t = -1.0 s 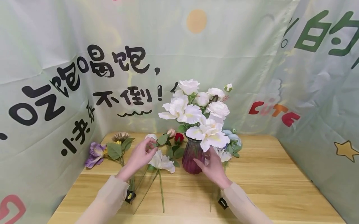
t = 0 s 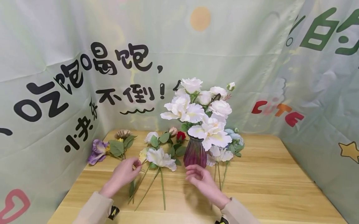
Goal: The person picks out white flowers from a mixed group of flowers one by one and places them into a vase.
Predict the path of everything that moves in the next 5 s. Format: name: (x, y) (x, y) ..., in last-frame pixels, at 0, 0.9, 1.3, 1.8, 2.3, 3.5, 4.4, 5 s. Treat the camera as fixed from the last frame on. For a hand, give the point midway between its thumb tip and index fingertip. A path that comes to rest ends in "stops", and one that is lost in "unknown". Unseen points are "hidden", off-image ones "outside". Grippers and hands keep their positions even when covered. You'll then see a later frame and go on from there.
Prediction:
white iris flower: (161, 159) (161, 159) (161, 159) (161, 159) (161, 159) (161, 164) (151, 148) (151, 137)
left hand: (143, 168) (144, 170) (146, 172) (144, 168) (146, 170) (157, 187) (151, 171) (153, 155)
right hand: (190, 176) (184, 180) (184, 179) (184, 180) (184, 180) (174, 200) (176, 199) (187, 192)

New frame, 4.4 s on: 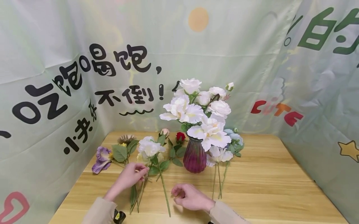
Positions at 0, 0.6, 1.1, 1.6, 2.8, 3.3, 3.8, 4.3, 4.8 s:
white iris flower: (150, 149) (150, 138) (155, 125) (153, 112) (171, 108) (177, 112) (179, 119) stops
left hand: (151, 172) (153, 156) (159, 143) (167, 126) (183, 123) (186, 125) (186, 125) (183, 129) (183, 129)
right hand: (176, 200) (187, 193) (203, 181) (213, 167) (208, 167) (207, 170) (207, 170) (207, 166) (208, 154)

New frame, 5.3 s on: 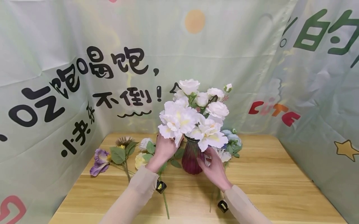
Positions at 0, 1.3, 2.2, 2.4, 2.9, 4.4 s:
right hand: (203, 155) (204, 156) (207, 156) (208, 155) (204, 159) (186, 176)

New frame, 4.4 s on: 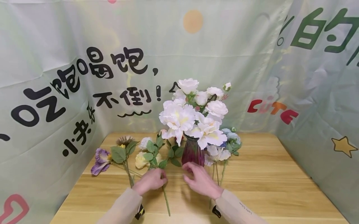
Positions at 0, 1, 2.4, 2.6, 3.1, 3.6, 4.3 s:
white rose with leafy stem: (146, 144) (146, 144) (143, 117) (142, 108) (148, 87) (156, 64) (158, 54)
left hand: (169, 182) (153, 174) (150, 158) (150, 154) (157, 140) (174, 127) (188, 114)
right hand: (186, 174) (187, 176) (199, 168) (201, 166) (205, 159) (205, 157) (219, 155)

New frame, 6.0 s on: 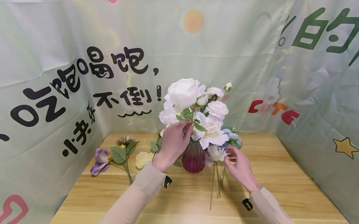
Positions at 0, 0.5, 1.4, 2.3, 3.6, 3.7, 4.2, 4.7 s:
white rose with leafy stem: (184, 95) (185, 108) (193, 102) (192, 113) (188, 127) stops
left hand: (196, 125) (195, 131) (197, 128) (195, 135) (193, 166) (194, 170) (188, 192) (181, 196)
right hand: (229, 154) (230, 153) (231, 152) (227, 154) (230, 165) (229, 167) (217, 175) (214, 175)

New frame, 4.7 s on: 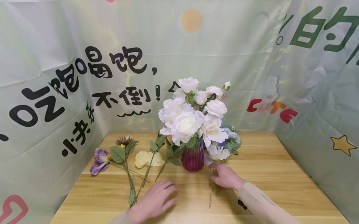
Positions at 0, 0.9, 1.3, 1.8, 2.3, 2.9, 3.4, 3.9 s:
white iris flower: (217, 154) (217, 154) (217, 153) (217, 152) (218, 152) (233, 135) (241, 123) (258, 117)
left hand: (181, 195) (177, 192) (174, 189) (172, 180) (173, 175) (172, 167) (168, 161) (167, 160)
right hand: (213, 173) (215, 172) (219, 166) (218, 163) (219, 162) (228, 147) (236, 137) (244, 129)

